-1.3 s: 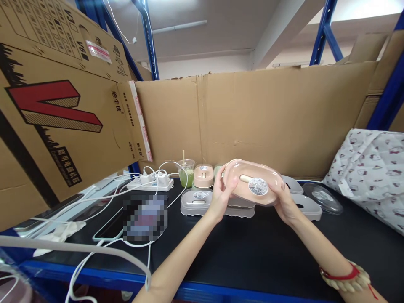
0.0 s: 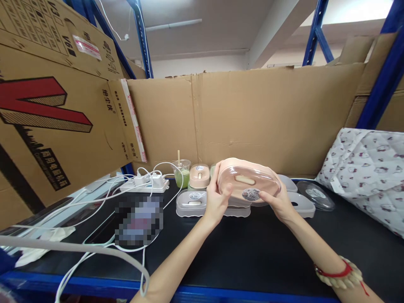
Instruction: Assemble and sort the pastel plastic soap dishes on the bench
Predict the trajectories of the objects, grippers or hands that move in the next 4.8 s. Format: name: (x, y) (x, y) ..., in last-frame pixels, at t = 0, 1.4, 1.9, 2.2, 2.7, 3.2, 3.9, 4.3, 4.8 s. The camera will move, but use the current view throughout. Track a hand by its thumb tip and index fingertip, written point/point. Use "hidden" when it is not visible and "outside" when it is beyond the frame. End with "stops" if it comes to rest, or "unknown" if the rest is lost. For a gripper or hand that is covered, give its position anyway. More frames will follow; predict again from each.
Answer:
pink soap dish shell: (248, 180) (236, 185) (233, 184) (232, 184) (234, 181) stops
clear lid of pink soap dish: (249, 187) (238, 177) (234, 175) stops
cream base of pink soap dish: (244, 179) (234, 179) (232, 179) hidden hidden hidden hidden hidden hidden
grey soap dish shell: (287, 183) (287, 183) (287, 183) (287, 183) (281, 184) (281, 183) (229, 171) (207, 167) (197, 165)
left hand: (232, 182)/(223, 160) (221, 172)/(222, 165) (216, 168)/(219, 166) (221, 174)/(216, 166) (211, 173)/(210, 167) (217, 176)/(219, 172) (230, 172)/(224, 166) (197, 161)/(202, 163) (187, 160)/(198, 167)
right hand: (256, 191)/(257, 171) (253, 177)/(249, 164) (247, 187)/(249, 165) (243, 187)/(245, 172) (274, 187)/(277, 188) (273, 187)/(279, 187) (237, 193)/(237, 172) (250, 184)/(262, 174) (257, 178)/(264, 173)

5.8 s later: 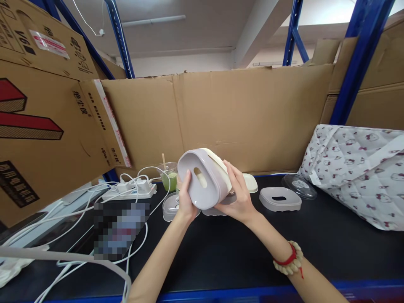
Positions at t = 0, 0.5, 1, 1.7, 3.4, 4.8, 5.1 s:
grey soap dish shell: (201, 178) (203, 179) (203, 179) (212, 179) (188, 171) (200, 171) (198, 173)
cream soap dish base: (219, 167) (206, 178) (204, 178) (215, 180) hidden (197, 170) (194, 172)
clear lid with sticker: (299, 185) (299, 185) (299, 185) (299, 185) (192, 165) (205, 174) (203, 175)
left hand: (190, 167)/(193, 167) (196, 172)/(193, 170) (198, 171)/(196, 172) (209, 176)/(205, 180) unknown
right hand: (212, 198)/(229, 164) (217, 186)/(217, 165) (217, 183)/(214, 169) (227, 181)/(226, 168) (184, 185)/(184, 165) (204, 171)/(203, 152) (203, 173)/(204, 146)

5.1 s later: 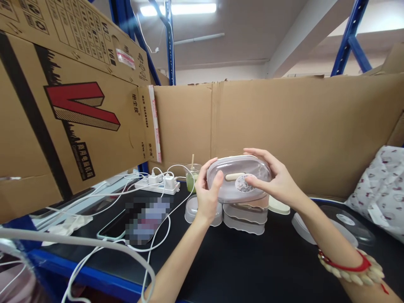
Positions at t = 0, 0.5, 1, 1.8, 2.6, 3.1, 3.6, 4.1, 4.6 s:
grey soap dish shell: (238, 178) (241, 176) (222, 166) (198, 170) (200, 202) (210, 201) (206, 201) stops
cream soap dish base: (235, 177) (238, 173) hidden hidden hidden hidden (206, 199) stops
clear lid with sticker: (241, 181) (244, 180) (223, 163) (197, 165) (198, 195) (211, 193) (207, 193) stops
grey soap dish shell: (312, 230) (312, 230) (312, 230) (312, 230) (312, 230) (312, 230) (322, 230) (310, 199) (302, 215)
left hand: (222, 169)/(219, 160) (224, 179)/(217, 163) (199, 164)/(198, 156) (163, 165)/(181, 161) (183, 177)/(184, 176) (202, 178)/(202, 177) (278, 252)/(283, 259) (299, 268)/(291, 233) (306, 275)/(287, 225)
right hand: (244, 179)/(245, 152) (250, 176)/(247, 150) (243, 171)/(245, 143) (206, 185)/(190, 153) (198, 216)/(187, 184) (241, 173)/(238, 162) (310, 219)/(304, 216) (321, 185)/(309, 190) (307, 192)/(294, 197)

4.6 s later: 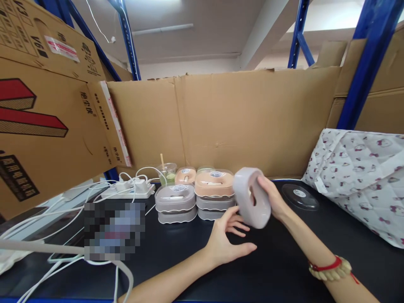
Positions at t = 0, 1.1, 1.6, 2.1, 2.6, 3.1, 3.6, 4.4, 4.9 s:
grey soap dish shell: (252, 198) (240, 220) (230, 215) (235, 214) (233, 205) (233, 200) (235, 207) (225, 196) (230, 198)
cream soap dish base: hidden (266, 203) (269, 194) (234, 210) (232, 206) (231, 202) (236, 204) (223, 194) (231, 199)
left hand: (256, 248)/(246, 209) (225, 211)/(233, 234) (214, 206)/(229, 219) (225, 201)/(226, 215) (224, 201)/(222, 197) (227, 204)/(224, 195) (211, 195)/(228, 193) (227, 203)/(215, 183) (227, 202)/(224, 190)
right hand: (256, 177)/(251, 182) (256, 197)/(256, 191) (261, 186)/(269, 183) (258, 186)/(235, 179) (234, 200)/(232, 189) (235, 196)/(237, 175) (241, 191)/(239, 174) (234, 200)/(232, 197) (236, 193)/(236, 186)

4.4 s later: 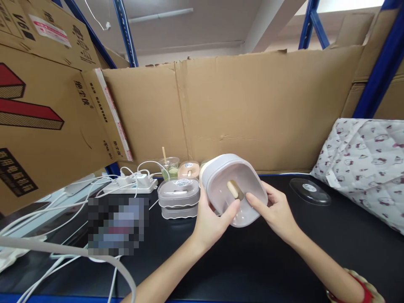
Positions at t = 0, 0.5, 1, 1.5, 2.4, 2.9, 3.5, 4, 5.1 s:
grey soap dish shell: (235, 191) (240, 197) (204, 252) (175, 232) (162, 254) hidden outside (197, 270) (201, 258)
cream soap dish base: (232, 189) (240, 200) (202, 243) (175, 225) (152, 247) hidden (183, 292) (188, 265) (200, 257)
clear lid with sticker: (310, 191) (310, 191) (296, 173) (276, 147) (187, 236) outside (200, 292) (202, 257) (205, 239)
left hand: (238, 199)/(222, 177) (238, 198)/(234, 185) (190, 229)/(195, 224) (167, 221)/(178, 198) (160, 251)/(166, 193) (180, 297)/(160, 232) (189, 288)/(177, 222) (183, 252)/(182, 217) (198, 282)/(184, 218)
right hand: (245, 195)/(242, 192) (251, 188)/(248, 180) (283, 183)/(292, 171) (279, 163)/(272, 148) (215, 246)/(211, 174) (211, 302)/(214, 186) (218, 250)/(211, 187) (210, 230)/(211, 205) (205, 264)/(199, 220)

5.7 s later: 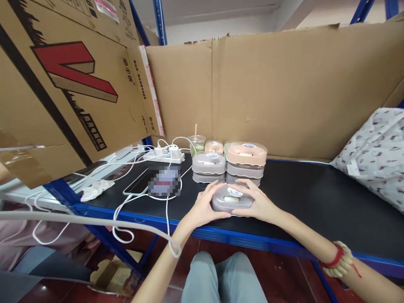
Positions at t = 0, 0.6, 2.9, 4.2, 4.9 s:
pink soap dish shell: (246, 155) (246, 155) (256, 157) (305, 168) (313, 161)
cream base of pink soap dish: (246, 154) (246, 154) (252, 156) (252, 161) (268, 149)
grey soap dish shell: (232, 200) (228, 199) (205, 189) stops
cream soap dish base: (231, 199) (226, 197) (206, 187) stops
clear lid with sticker: (233, 194) (228, 191) (207, 182) stops
left hand: (228, 217)/(227, 185) (225, 209)/(223, 182) (240, 139)/(266, 150) (251, 148)/(263, 151) (262, 151)/(255, 142)
right hand: (231, 214)/(225, 187) (234, 209)/(234, 180) unknown

